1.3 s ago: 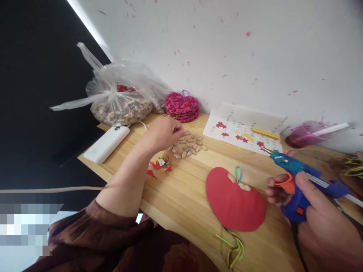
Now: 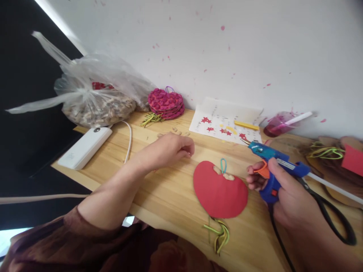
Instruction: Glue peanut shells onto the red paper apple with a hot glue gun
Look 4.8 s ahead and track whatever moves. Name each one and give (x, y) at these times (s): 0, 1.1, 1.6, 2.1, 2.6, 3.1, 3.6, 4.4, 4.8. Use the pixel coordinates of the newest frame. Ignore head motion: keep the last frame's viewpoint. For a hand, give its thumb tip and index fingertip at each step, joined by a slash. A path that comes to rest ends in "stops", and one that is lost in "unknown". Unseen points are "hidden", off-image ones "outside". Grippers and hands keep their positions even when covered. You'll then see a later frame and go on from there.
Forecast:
left hand: (184, 153)/(190, 156) (185, 134)/(192, 130) (172, 106)/(155, 77) (165, 104)/(168, 104) (165, 131)/(178, 128) (171, 125)/(176, 126) (177, 130)/(187, 127) (178, 121)/(182, 121) (173, 118)/(172, 123)

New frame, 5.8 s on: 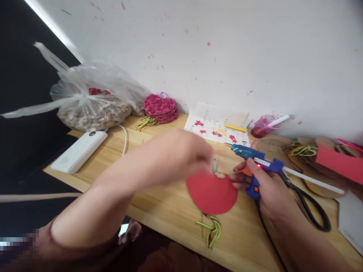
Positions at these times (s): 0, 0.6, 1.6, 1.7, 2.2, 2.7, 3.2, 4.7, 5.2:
left hand: (195, 154)/(195, 156) (181, 138)/(186, 139) (183, 138)/(190, 136) (182, 138)/(190, 137) (184, 138)/(190, 134) (186, 142)/(193, 136) (190, 144)/(194, 135) (159, 152)/(164, 151) (166, 158)/(172, 155)

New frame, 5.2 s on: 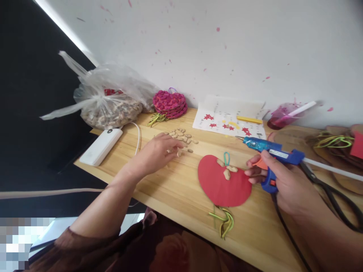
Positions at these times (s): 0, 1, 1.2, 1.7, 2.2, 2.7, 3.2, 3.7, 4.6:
peanut shell: (179, 153) (217, 171) stops
left hand: (177, 152)/(182, 149) (219, 171)/(234, 164) (223, 169)/(236, 163) (218, 166)/(232, 162) (190, 123)/(183, 134) (166, 134)/(172, 131) (173, 129)/(176, 129) (174, 121)/(171, 126) (172, 129)/(174, 128)

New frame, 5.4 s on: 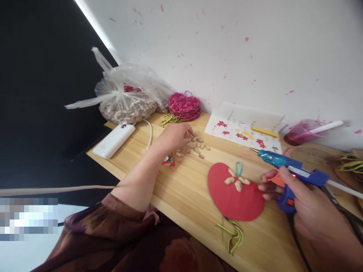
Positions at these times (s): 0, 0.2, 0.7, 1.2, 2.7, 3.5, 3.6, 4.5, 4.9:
left hand: (185, 139)/(192, 134) (186, 138)/(191, 132) (189, 165)/(192, 160) (199, 145)/(209, 141) (177, 156)/(177, 159) (163, 152)/(164, 154) (166, 153)/(166, 155) (167, 152)/(165, 151) (165, 149)/(158, 152)

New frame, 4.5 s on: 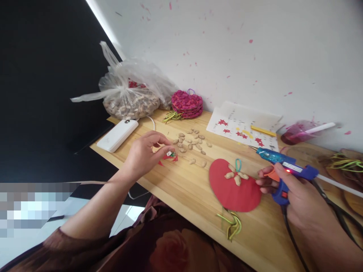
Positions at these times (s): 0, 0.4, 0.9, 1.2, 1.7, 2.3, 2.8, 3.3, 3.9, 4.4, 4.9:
left hand: (172, 146)/(169, 146) (169, 144)/(162, 147) (168, 140)/(162, 145) (170, 142)/(160, 146) (165, 139)/(158, 141) (169, 144)/(169, 142) (182, 155)/(182, 156) (164, 147)/(174, 148) (164, 150)/(177, 151) (167, 151)/(176, 152) (181, 163)/(181, 160)

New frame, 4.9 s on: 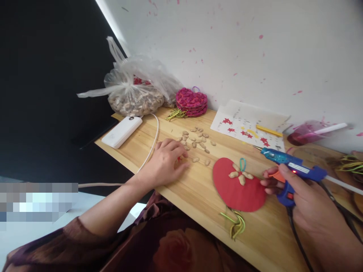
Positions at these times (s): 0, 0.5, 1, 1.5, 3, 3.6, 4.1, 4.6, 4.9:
blue hot glue gun: (292, 164) (291, 164) (291, 165) (291, 164) (337, 174) (341, 175) (337, 173) (341, 176) (343, 176)
left hand: (185, 161)/(186, 158) (181, 151)/(181, 151) (160, 158)/(159, 155) (171, 140)/(170, 140) (285, 179)/(272, 184) (294, 178)/(281, 189) (300, 183)/(284, 196) (302, 184)/(284, 195) (302, 185)/(285, 198)
right hand: (277, 163)/(274, 170) (276, 166)/(274, 169) (275, 165)/(272, 172) (275, 165)/(273, 171) (297, 187)/(285, 167) (292, 185)/(288, 163) (291, 186)/(286, 158) (294, 188)/(290, 159) (298, 189)/(295, 160)

